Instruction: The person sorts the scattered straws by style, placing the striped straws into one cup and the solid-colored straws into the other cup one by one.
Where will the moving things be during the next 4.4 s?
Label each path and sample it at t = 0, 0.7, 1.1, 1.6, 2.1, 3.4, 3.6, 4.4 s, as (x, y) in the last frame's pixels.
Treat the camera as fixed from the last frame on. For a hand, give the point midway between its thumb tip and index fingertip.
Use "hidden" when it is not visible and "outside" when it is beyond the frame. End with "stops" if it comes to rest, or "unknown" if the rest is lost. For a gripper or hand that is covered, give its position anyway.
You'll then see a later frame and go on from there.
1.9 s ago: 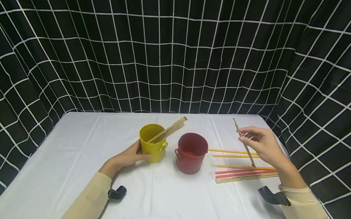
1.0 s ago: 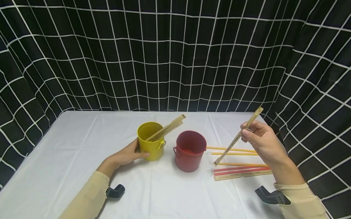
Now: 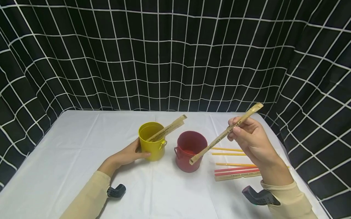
brown paper-wrapped straw: (226, 133) (194, 122) (183, 126) (179, 128) (168, 131) stops
right hand: (233, 126) (206, 118) (195, 122) (192, 125) (196, 120) (232, 170) stops

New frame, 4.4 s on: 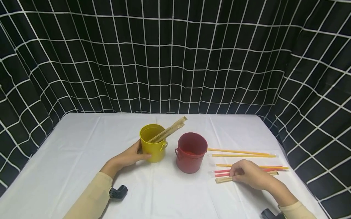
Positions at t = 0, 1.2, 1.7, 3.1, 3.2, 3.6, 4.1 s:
brown paper-wrapped straw: (247, 177) (239, 152) (234, 146) (199, 121) (195, 122) (183, 126) (179, 128)
right hand: (234, 172) (235, 138) (234, 129) (210, 115) (210, 116) (196, 122) (192, 124)

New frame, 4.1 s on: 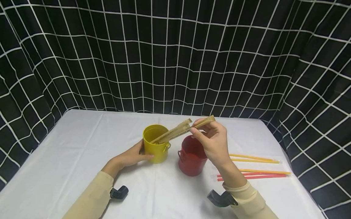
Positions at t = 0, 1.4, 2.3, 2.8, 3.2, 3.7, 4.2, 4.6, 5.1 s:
brown paper-wrapped straw: (185, 130) (177, 134) (176, 134) stops
right hand: (198, 126) (192, 131) (191, 131) (190, 130) (196, 125) (210, 118) (224, 121) (227, 127) (233, 132)

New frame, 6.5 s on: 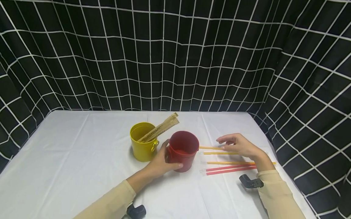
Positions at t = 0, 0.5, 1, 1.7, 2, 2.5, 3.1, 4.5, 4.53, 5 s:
yellow straw in clear wrapper: (229, 149) (228, 149) (229, 148) (232, 118) (256, 112) (223, 125) (204, 134) stops
right hand: (222, 142) (225, 145) (228, 145) (233, 120) (247, 113) (224, 124) (211, 135) (218, 144) (218, 144) (221, 147)

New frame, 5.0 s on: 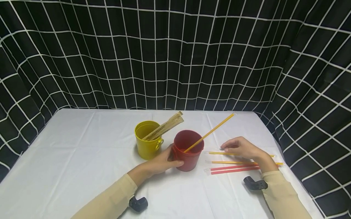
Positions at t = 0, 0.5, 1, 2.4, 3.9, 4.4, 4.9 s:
yellow straw in clear wrapper: (239, 155) (240, 155) (242, 154) (235, 142) (235, 127) (218, 133) (212, 136)
right hand: (226, 146) (228, 148) (228, 150) (233, 136) (246, 118) (225, 128) (218, 134)

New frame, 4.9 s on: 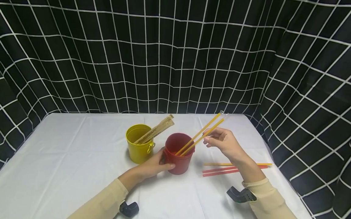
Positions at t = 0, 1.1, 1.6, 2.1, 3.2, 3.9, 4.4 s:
yellow straw in clear wrapper: (231, 164) (235, 164) (235, 164) (230, 154) (226, 143) (233, 132) (233, 132)
right hand: (209, 136) (226, 157) (227, 159) (227, 151) (228, 140) (235, 125) (242, 123)

